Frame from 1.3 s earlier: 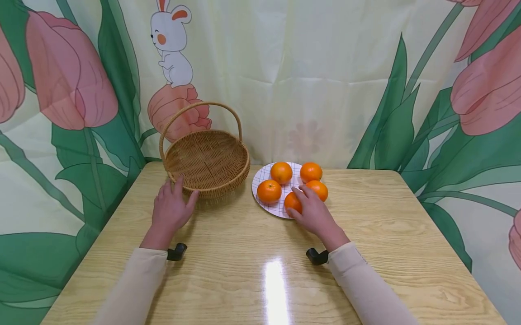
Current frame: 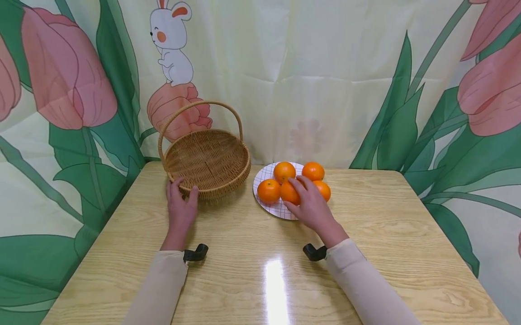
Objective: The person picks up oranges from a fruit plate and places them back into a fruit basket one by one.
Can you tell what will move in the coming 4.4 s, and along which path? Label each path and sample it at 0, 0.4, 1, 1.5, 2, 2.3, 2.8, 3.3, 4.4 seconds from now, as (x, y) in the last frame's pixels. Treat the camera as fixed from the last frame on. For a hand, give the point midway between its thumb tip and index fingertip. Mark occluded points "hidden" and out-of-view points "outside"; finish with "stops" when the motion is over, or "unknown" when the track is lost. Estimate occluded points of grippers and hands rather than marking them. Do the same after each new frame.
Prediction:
orange: (291, 191) (281, 182) (264, 175) (256, 169) (246, 165) (240, 166) (232, 168) (229, 173) (221, 179)
right hand: (289, 192) (278, 182) (262, 173) (254, 168) (242, 166) (236, 166) (229, 169) (225, 174) (260, 179)

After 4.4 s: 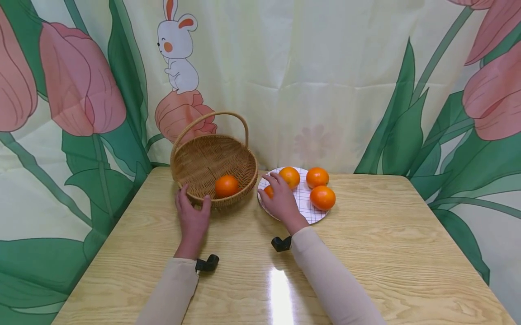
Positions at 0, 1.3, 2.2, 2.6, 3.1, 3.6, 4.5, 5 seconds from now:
orange: (274, 194) (271, 195) (274, 179) (271, 174) (262, 170) (252, 167) (243, 171) (240, 175)
right hand: (263, 184) (268, 195) (273, 178) (269, 172) (260, 169) (250, 167) (241, 171) (236, 175)

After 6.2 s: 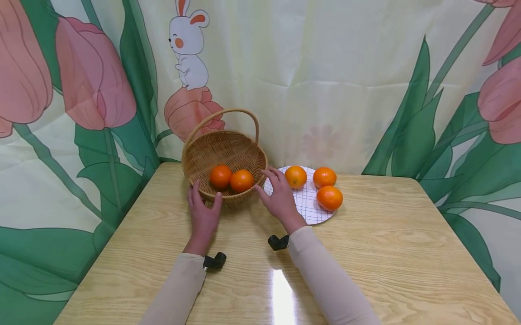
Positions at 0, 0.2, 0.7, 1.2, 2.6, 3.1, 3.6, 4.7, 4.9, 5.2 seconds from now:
orange: (329, 198) (329, 198) (329, 198) (329, 198) (329, 198) (329, 198) (329, 196) (310, 192) (306, 188) (298, 182)
right hand: (261, 179) (267, 179) (280, 181) (288, 183) (307, 186) (315, 188) (320, 193) (304, 189) (300, 185) (294, 180)

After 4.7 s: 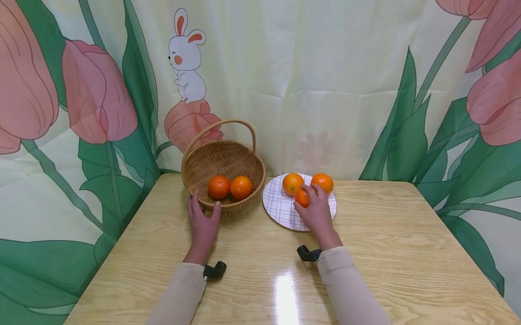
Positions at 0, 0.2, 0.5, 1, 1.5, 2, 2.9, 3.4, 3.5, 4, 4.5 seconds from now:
orange: (307, 197) (302, 193) (295, 188) (285, 184) (275, 180) (267, 177) (250, 177) (243, 181) (243, 182) (239, 185) (237, 186)
right hand: (301, 195) (297, 191) (290, 186) (281, 181) (271, 177) (262, 175) (244, 175) (238, 179) (237, 180) (233, 182) (231, 184)

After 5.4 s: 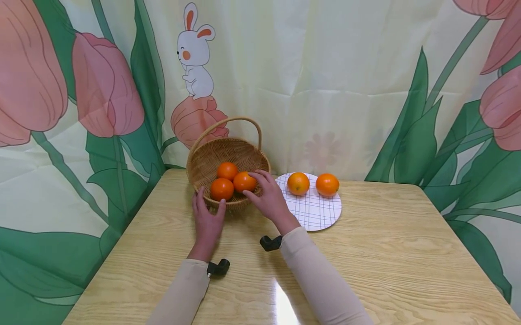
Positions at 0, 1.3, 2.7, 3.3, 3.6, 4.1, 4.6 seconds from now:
right hand: (248, 183) (277, 179) (299, 177) (309, 175) (312, 175) (316, 176) (319, 179)

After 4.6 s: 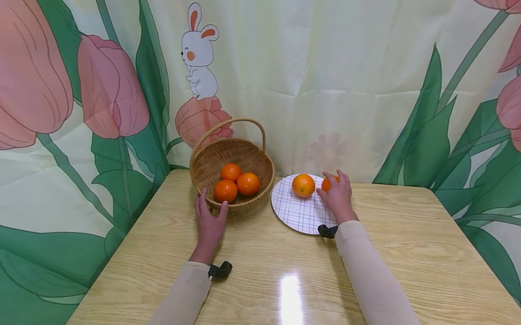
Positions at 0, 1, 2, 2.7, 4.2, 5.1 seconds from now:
orange: (332, 186) (333, 187) (327, 185) (320, 183) (305, 177) (289, 178)
right hand: (324, 181) (329, 186) (323, 184) (316, 182) (302, 177) (287, 179)

